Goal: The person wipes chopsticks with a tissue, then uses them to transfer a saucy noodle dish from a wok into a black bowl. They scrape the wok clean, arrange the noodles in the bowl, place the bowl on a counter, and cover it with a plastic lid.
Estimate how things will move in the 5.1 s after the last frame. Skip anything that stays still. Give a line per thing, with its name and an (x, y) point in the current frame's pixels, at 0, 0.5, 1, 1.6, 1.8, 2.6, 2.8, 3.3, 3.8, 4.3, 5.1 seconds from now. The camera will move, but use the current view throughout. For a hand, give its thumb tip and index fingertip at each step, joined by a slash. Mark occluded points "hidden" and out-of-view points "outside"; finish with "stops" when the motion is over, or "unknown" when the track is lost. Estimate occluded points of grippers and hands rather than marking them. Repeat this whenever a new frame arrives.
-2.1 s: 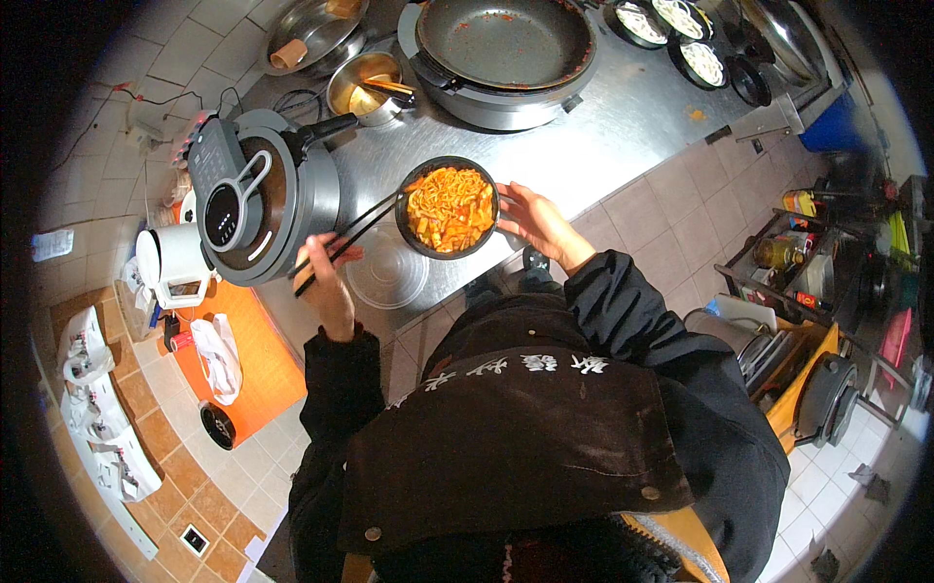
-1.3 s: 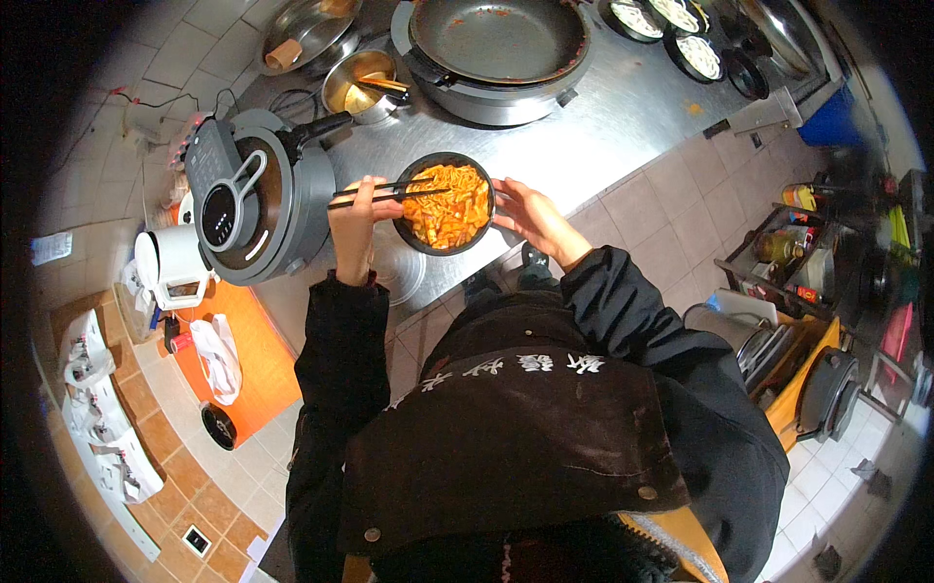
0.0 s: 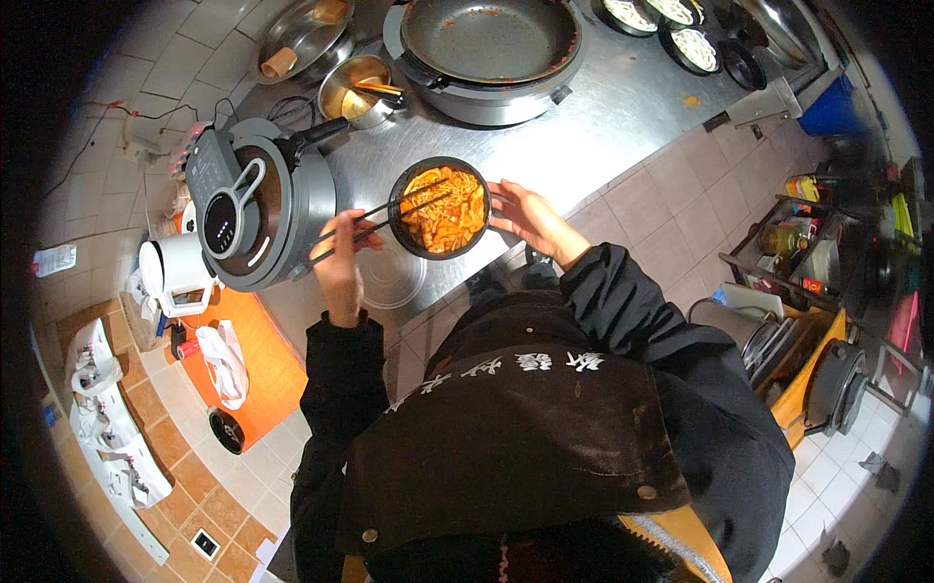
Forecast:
pair of black chopsticks: (379, 220) (383, 211) (392, 225) (394, 215) (390, 218) (359, 208) (364, 227) (373, 234) (374, 212) (378, 218) (374, 228)
left hand: (343, 219)/(364, 216) (348, 208)/(371, 206) (355, 223)/(377, 222) (367, 207)/(388, 208) (356, 215)/(376, 215) (309, 221)/(328, 217) (331, 224)/(354, 220) (344, 230)/(362, 229) (359, 201)/(378, 202) (349, 216)/(369, 215) (354, 226)/(370, 222)

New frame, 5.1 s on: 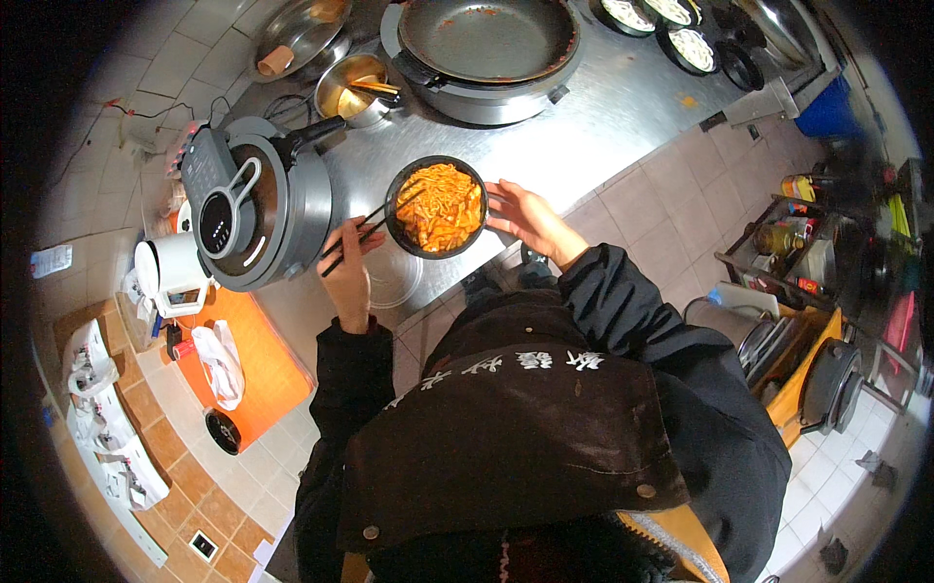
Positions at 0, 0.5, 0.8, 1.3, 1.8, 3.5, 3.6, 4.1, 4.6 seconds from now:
pair of black chopsticks: (371, 227) (370, 233) (379, 222) (409, 214) (416, 221) (469, 206) (469, 206) (360, 244) (368, 238)
left hand: (350, 225)/(366, 221) (341, 229)/(359, 229) (350, 222)/(369, 219) (394, 215)/(398, 209) (404, 223)/(410, 217) (468, 221)/(469, 198) (465, 226)/(465, 197) (347, 248)/(354, 244) (350, 244)/(359, 238)

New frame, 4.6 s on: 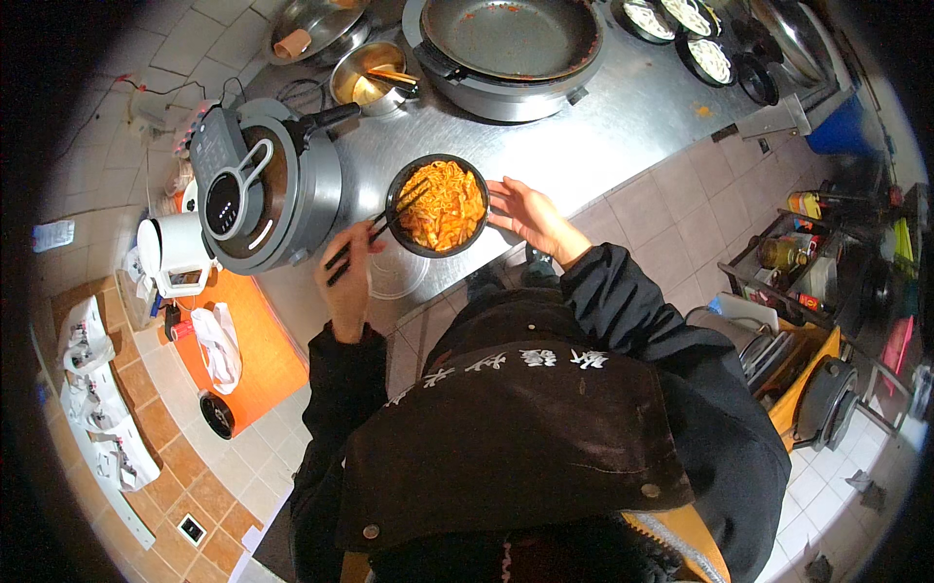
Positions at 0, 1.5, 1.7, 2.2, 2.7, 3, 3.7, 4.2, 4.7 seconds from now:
pair of black chopsticks: (378, 227) (368, 193) (367, 200) (340, 210) (359, 219) (359, 234) (360, 223) (344, 234) (361, 260)
left hand: (360, 232)/(369, 226) (354, 179)/(370, 186) (351, 185)/(369, 192) (308, 205)/(326, 205) (331, 219)/(347, 216) (328, 231)/(344, 230) (324, 228)/(343, 224) (318, 231)/(334, 227) (333, 253)/(352, 255)

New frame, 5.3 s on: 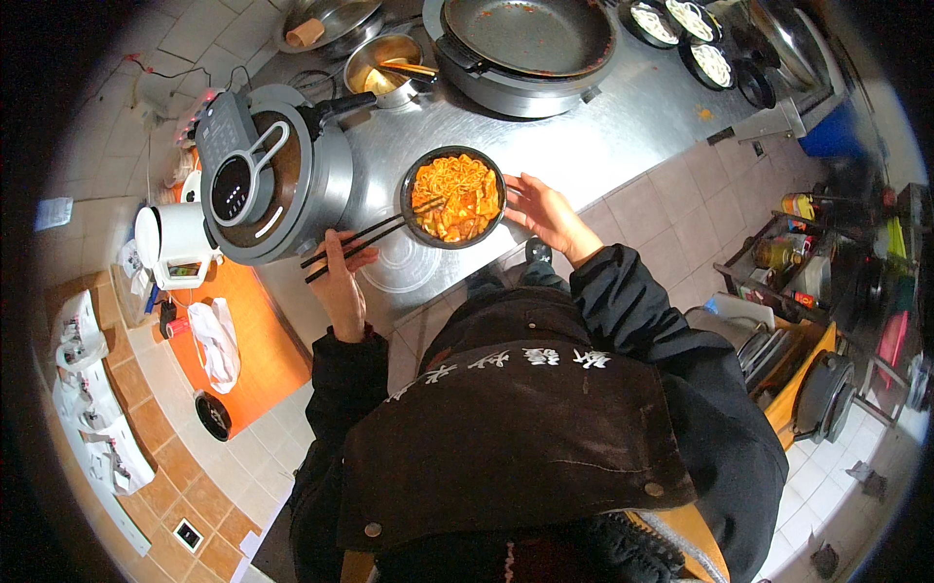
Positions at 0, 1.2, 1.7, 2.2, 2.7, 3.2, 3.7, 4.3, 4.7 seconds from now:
pair of black chopsticks: (372, 238) (396, 252) (430, 231) (429, 244) (435, 216) (375, 229) (384, 223) (308, 193) hidden
left hand: (332, 235)/(352, 235) (367, 246)/(381, 247) (407, 224)/(419, 225) (413, 236)/(421, 236) (416, 205)/(427, 208) (363, 230)/(372, 226) (375, 223)/(382, 217) (304, 169)/(314, 156) (406, 81)/(402, 64)
right hand: (525, 173)/(501, 180) (525, 174)/(502, 178) (524, 175)/(502, 179) (523, 173)/(500, 179) (522, 176)/(499, 181) (520, 177)/(498, 182) (523, 176)/(500, 181) (564, 191)/(537, 196) (600, 207)/(574, 207)

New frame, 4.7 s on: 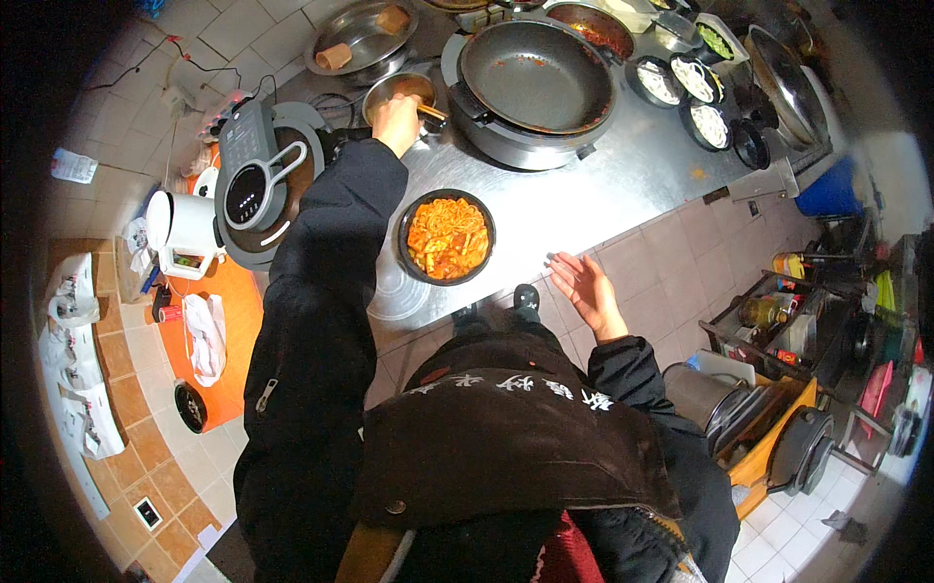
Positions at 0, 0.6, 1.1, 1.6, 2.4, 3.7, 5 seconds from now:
grey cleaning cloth: hidden hidden (737, 498) (737, 498) (737, 498) (580, 411) (558, 299)
left hand: (419, 118)/(418, 101) (311, 154)/(367, 125) (428, 301)/(442, 292) (444, 357)/(452, 346) (529, 318)/(533, 324) (572, 420)/(582, 386) (543, 334)/(551, 316)
right hand: (585, 257)/(561, 255) (560, 252)/(541, 253) (563, 269)/(562, 294) (523, 282)/(541, 307) (670, 418)/(642, 424) (574, 392)/(581, 383) (547, 281)/(553, 275)

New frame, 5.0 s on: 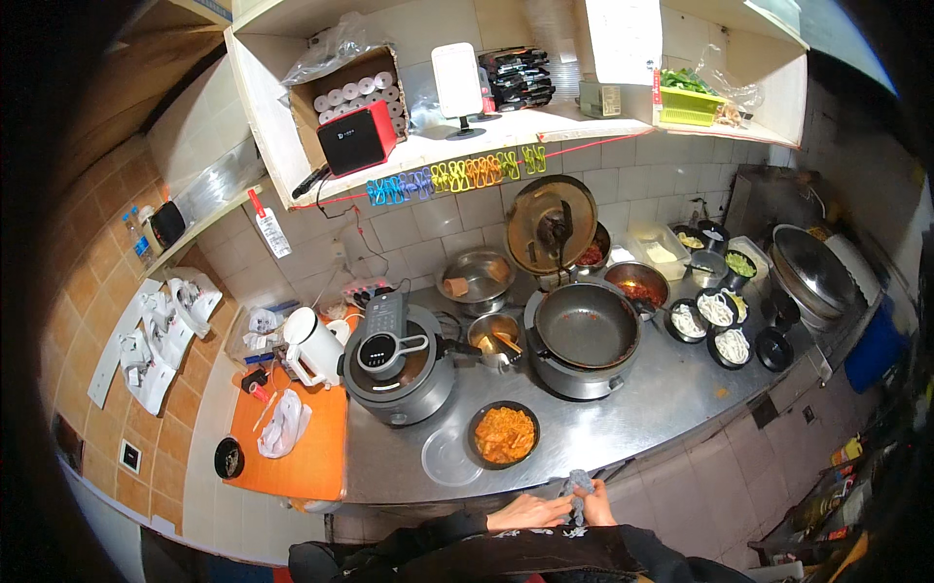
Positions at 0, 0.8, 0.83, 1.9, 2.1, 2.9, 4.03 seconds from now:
grey cleaning cloth: (576, 493) (599, 492) (599, 491) (602, 501) (596, 504) (568, 435) (596, 420)
left hand: (560, 521)/(570, 507) (436, 118)/(428, 100) (439, 109)/(427, 95) (430, 70)/(417, 66) (470, 227)/(468, 219) (441, 501)/(444, 507) (475, 446)/(478, 451)
right hand: (575, 486)/(582, 484) (611, 479)/(618, 477) (613, 482)/(620, 480) (616, 487)/(623, 484) (606, 486)/(614, 480) (572, 441)/(579, 426) (543, 419)/(541, 420)

